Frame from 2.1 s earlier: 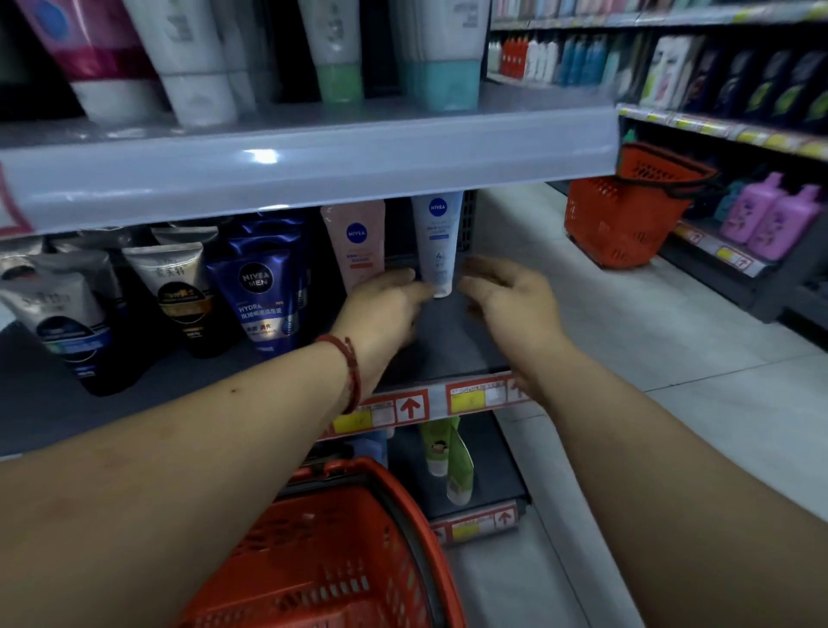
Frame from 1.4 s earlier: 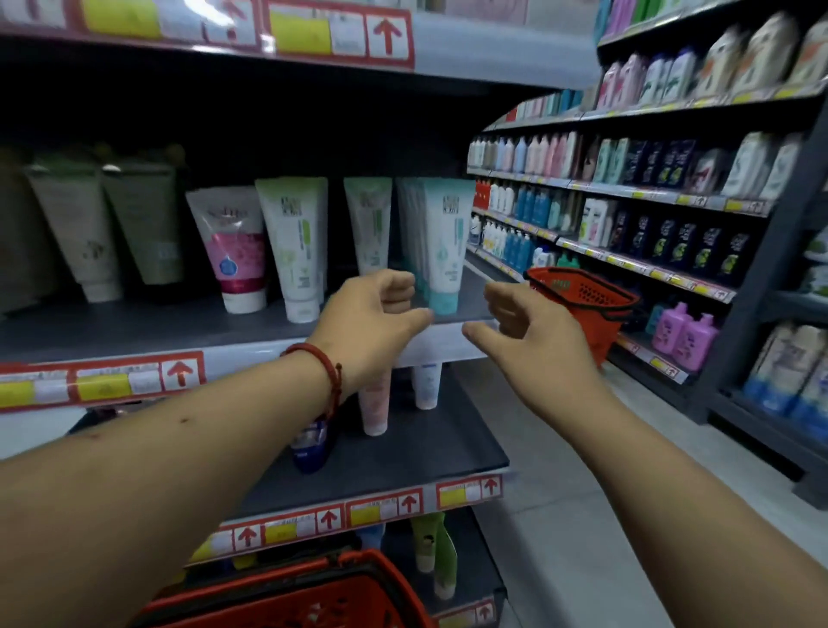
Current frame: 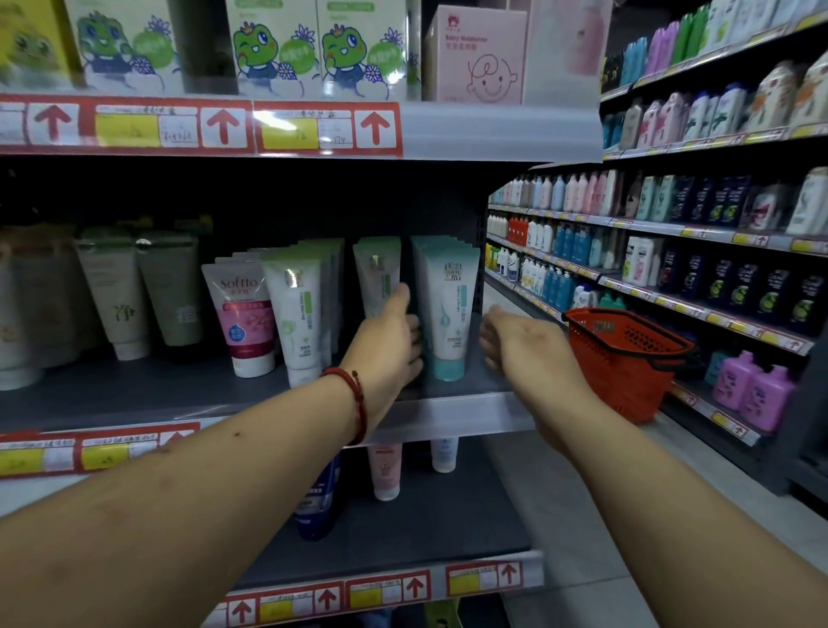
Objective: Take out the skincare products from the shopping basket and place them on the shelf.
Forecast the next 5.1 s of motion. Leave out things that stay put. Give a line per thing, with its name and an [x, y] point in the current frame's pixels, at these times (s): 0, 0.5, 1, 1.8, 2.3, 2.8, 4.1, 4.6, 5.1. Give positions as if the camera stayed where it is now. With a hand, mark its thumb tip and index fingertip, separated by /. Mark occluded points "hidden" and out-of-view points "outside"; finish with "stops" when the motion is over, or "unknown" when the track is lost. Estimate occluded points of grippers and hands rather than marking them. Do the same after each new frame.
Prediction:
left hand: [413, 291]/[428, 320] [390, 270]/[417, 317] [398, 271]/[440, 317] [392, 284]/[432, 337] [343, 282]/[381, 319] [345, 270]/[384, 301] [350, 259]/[396, 294] [310, 280]/[354, 329] [203, 281]/[257, 329]
right hand: [486, 306]/[486, 353] [501, 287]/[473, 315] [496, 283]/[465, 314] [493, 295]/[465, 328] [472, 292]/[445, 313] [406, 257]/[397, 287] [401, 273]/[380, 293] [391, 257]/[372, 290] [330, 281]/[331, 318]

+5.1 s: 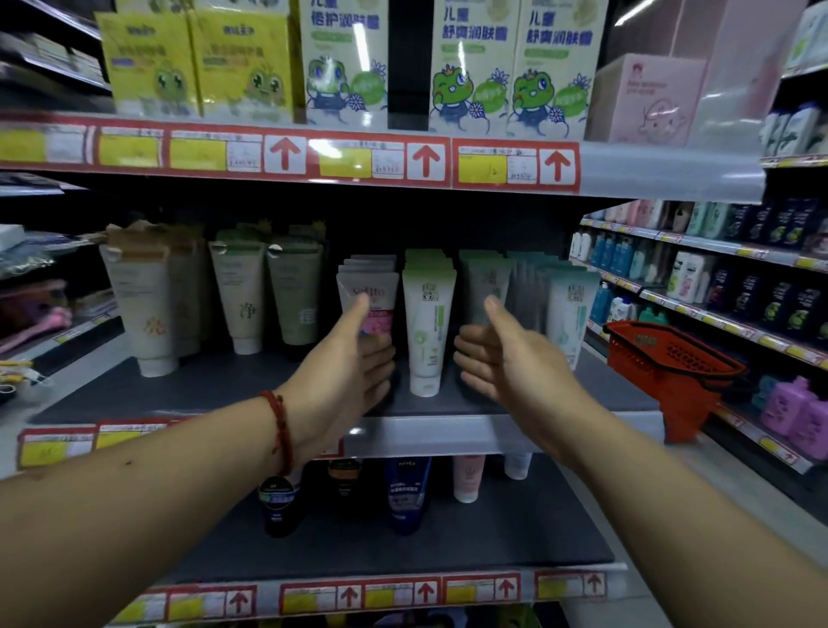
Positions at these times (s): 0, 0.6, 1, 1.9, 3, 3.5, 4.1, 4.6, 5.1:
left hand: [372, 295]/[391, 337] [393, 290]/[425, 330] [395, 288]/[435, 316] [396, 296]/[431, 340] [307, 292]/[352, 332] [304, 289]/[343, 331] [235, 269]/[285, 320] [245, 289]/[296, 322] [195, 286]/[231, 326]
right hand: [480, 301]/[457, 332] [468, 307]/[443, 329] [462, 299]/[430, 315] [465, 307]/[441, 335] [368, 292]/[344, 337] [382, 299]/[372, 339] [289, 292]/[288, 332] [289, 301]/[286, 341] [282, 305]/[284, 335]

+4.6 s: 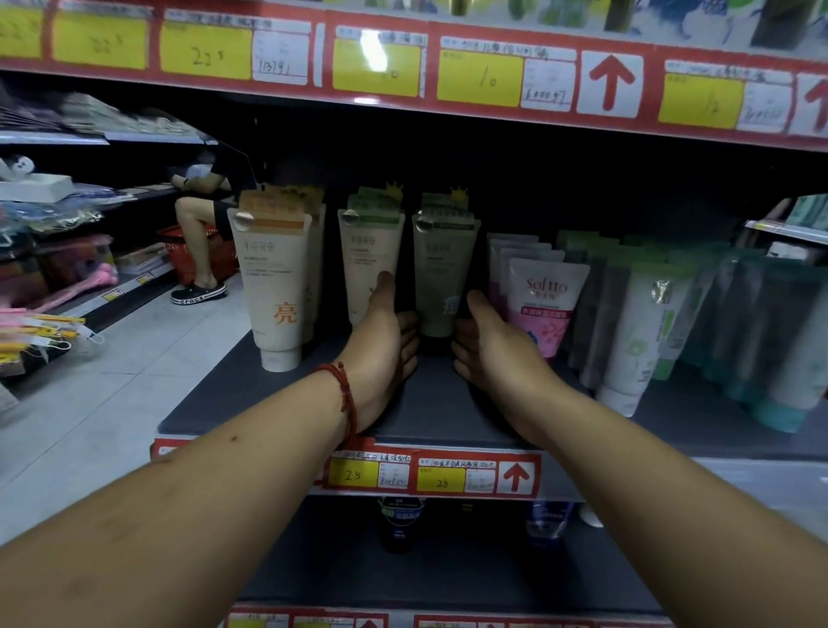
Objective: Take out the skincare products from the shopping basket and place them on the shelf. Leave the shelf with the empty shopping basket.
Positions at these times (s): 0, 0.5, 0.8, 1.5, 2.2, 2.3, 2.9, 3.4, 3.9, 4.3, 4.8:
left hand: [392, 273]/[434, 313] [337, 266]/[374, 317] [336, 260]/[367, 307] [324, 272]/[365, 293] [262, 284]/[330, 327] [181, 285]/[263, 321] [179, 251]/[253, 325] [207, 243]/[283, 285] [223, 250]/[292, 286] [214, 264]/[277, 298] [234, 533]/[212, 447]
right hand: [457, 292]/[432, 337] [445, 296]/[424, 329] [401, 286]/[394, 312] [388, 294]/[382, 305] [382, 305]/[383, 333] [361, 303]/[360, 331] [266, 287]/[252, 330] [306, 252]/[284, 290] [302, 252]/[278, 289] [322, 268]/[303, 292] [308, 520]/[371, 428]

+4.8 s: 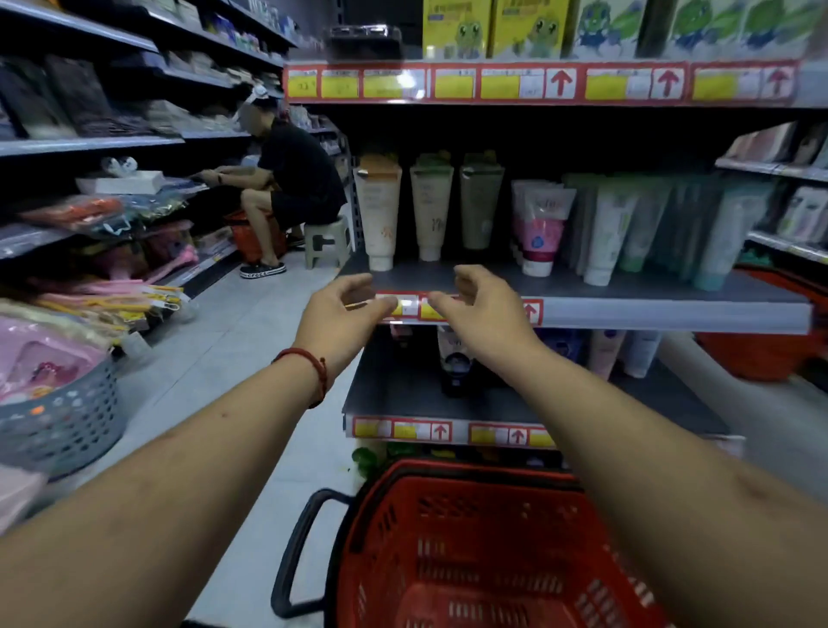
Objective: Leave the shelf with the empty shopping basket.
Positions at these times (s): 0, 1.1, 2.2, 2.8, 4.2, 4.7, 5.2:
red plastic shopping basket with black handles: [498, 570] [512, 597] hidden hidden hidden hidden hidden
left hand: [396, 301]/[374, 280] [362, 574]/[370, 578] unknown
right hand: [428, 295]/[449, 270] [675, 610]/[698, 588] unknown

